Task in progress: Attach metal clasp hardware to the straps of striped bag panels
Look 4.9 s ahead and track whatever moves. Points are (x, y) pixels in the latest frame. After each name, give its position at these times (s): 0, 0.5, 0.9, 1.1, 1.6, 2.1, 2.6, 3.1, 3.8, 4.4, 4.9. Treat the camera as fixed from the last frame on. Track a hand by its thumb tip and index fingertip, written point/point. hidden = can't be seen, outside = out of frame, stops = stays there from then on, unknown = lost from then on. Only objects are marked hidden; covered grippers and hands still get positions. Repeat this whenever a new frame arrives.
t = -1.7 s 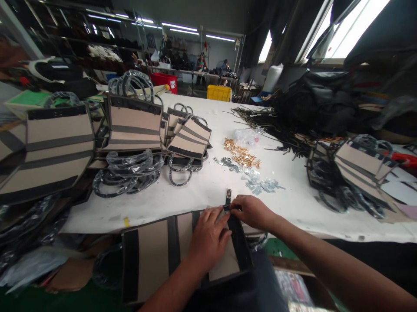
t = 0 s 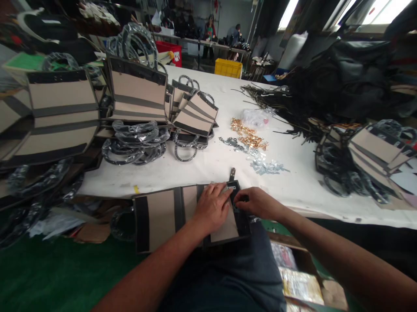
striped bag panel with handles: (190, 217) (191, 217) (191, 217) (191, 217) (193, 212) (193, 211) (194, 213) (194, 220) (195, 223) (195, 219) (197, 223)
flat metal hand tool: hidden hidden hidden hidden (246, 176) (242, 174) (241, 170) (242, 172) (233, 176) (239, 174) (246, 171)
left hand: (227, 202)/(234, 190) (227, 202)/(233, 189) (228, 201)/(233, 189) (228, 202)/(233, 189) (228, 200)/(233, 189) (229, 200)/(233, 188) (225, 193)/(227, 185) (228, 187)/(220, 190) stops
right hand: (240, 205)/(236, 207) (239, 202)/(234, 204) (239, 202)/(238, 201) (246, 179)/(250, 184) (264, 152)/(263, 166) (250, 151)/(254, 166) (228, 163)/(234, 176) (235, 161)/(238, 177) (228, 164)/(236, 182) (239, 163)/(243, 181) (240, 159)/(248, 172)

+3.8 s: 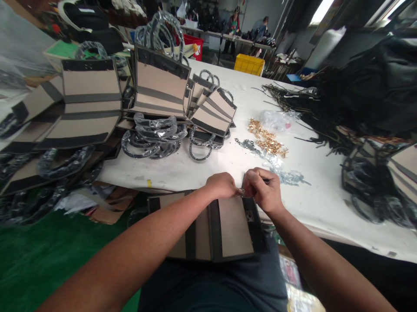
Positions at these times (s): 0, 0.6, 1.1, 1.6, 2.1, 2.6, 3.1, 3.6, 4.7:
flat metal hand tool: (255, 185) (262, 184) (269, 181) (266, 186) (268, 187) (273, 200) (270, 205) (267, 208) (291, 225)
left hand: (243, 193)/(233, 194) (242, 191)/(233, 194) (243, 191)/(235, 192) (244, 199)/(241, 186) (250, 259)/(258, 222) (247, 251)/(258, 219) (248, 251)/(257, 219) (246, 251)/(256, 223) (249, 255)/(257, 227)
right hand: (251, 171)/(257, 191) (265, 172)/(266, 193) (265, 166)/(271, 182) (258, 173)/(261, 188) (259, 173)/(263, 188) (272, 178)/(276, 194) (290, 184)/(289, 196) (254, 190)/(260, 207) (294, 205)/(297, 226)

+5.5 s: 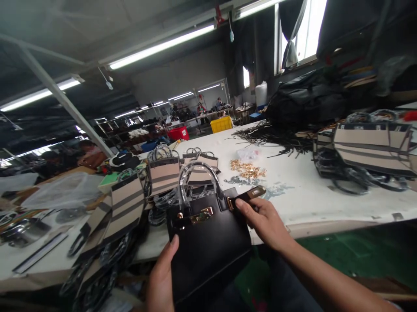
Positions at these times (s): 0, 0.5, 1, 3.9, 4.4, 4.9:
striped bag panel with handles: (210, 245) (226, 240) (234, 239) hidden hidden (230, 277)
left hand: (176, 238)/(183, 221) (203, 227)/(203, 215) unknown
right hand: (236, 201)/(242, 216) (246, 192)/(258, 211) (245, 200)/(256, 212) unknown

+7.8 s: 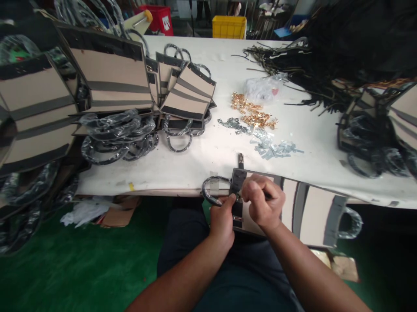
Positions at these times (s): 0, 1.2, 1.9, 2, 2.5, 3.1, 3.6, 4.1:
striped bag panel with handles: (290, 209) hidden (289, 215) (289, 212) (289, 213) (278, 207) (278, 211) (275, 212)
narrow silver backing plate: (237, 219) hidden (234, 219) (235, 219) (235, 217) (233, 214) (230, 214) (229, 214)
right hand: (251, 184)/(255, 200) (252, 186)/(256, 206) (248, 180)/(246, 175) (248, 179)/(246, 174) (251, 189)/(247, 186) (245, 186)/(242, 183) (249, 183)/(244, 178) (273, 146)/(271, 146)

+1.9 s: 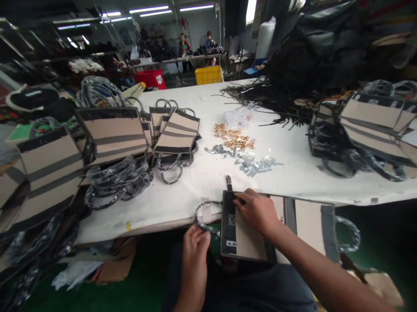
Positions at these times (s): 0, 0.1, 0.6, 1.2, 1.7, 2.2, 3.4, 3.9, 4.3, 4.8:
striped bag panel with handles: (280, 229) (280, 226) (280, 227) (269, 223) (269, 227) (266, 229) (264, 235) (266, 232) (268, 232) (272, 229)
narrow silver backing plate: hidden hidden hidden hidden hidden (254, 164) (231, 194) (230, 196) (228, 193) (229, 192)
left hand: (208, 231)/(203, 224) (204, 232)/(193, 217) (228, 218)/(229, 198) (225, 214)/(227, 195) (225, 218)/(227, 197) (225, 221)/(226, 197) (226, 217)/(226, 196) (226, 217)/(226, 197) (225, 198)/(225, 195) (230, 195)/(224, 199)
right hand: (237, 200)/(235, 195) (237, 199)/(235, 194) (240, 208)/(238, 206) (235, 207)/(233, 204) (237, 203)/(233, 198) (255, 163)/(254, 164) (233, 199)/(232, 201) (234, 198)/(234, 199) stops

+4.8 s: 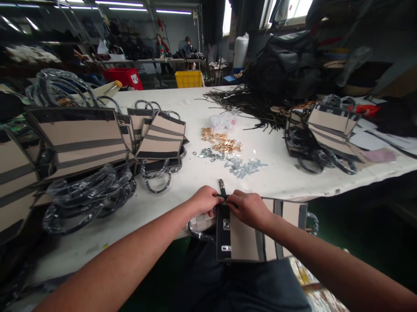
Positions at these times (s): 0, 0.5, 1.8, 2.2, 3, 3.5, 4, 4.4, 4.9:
flat metal hand tool: hidden hidden (225, 183) (226, 191) (213, 188) (224, 190) (229, 188) (234, 189) (246, 214)
left hand: (223, 200)/(218, 205) (224, 199)/(218, 201) (224, 200)/(218, 202) (223, 200)/(217, 203) (221, 192)/(220, 196) (222, 199)/(217, 207) stops
right hand: (229, 203)/(228, 204) (229, 202)/(227, 203) (214, 175)/(224, 190) (218, 179)/(229, 193) (199, 187)/(210, 196) (215, 183)/(225, 194) (220, 183)/(230, 194) (225, 181)/(234, 192) (232, 222)/(236, 215)

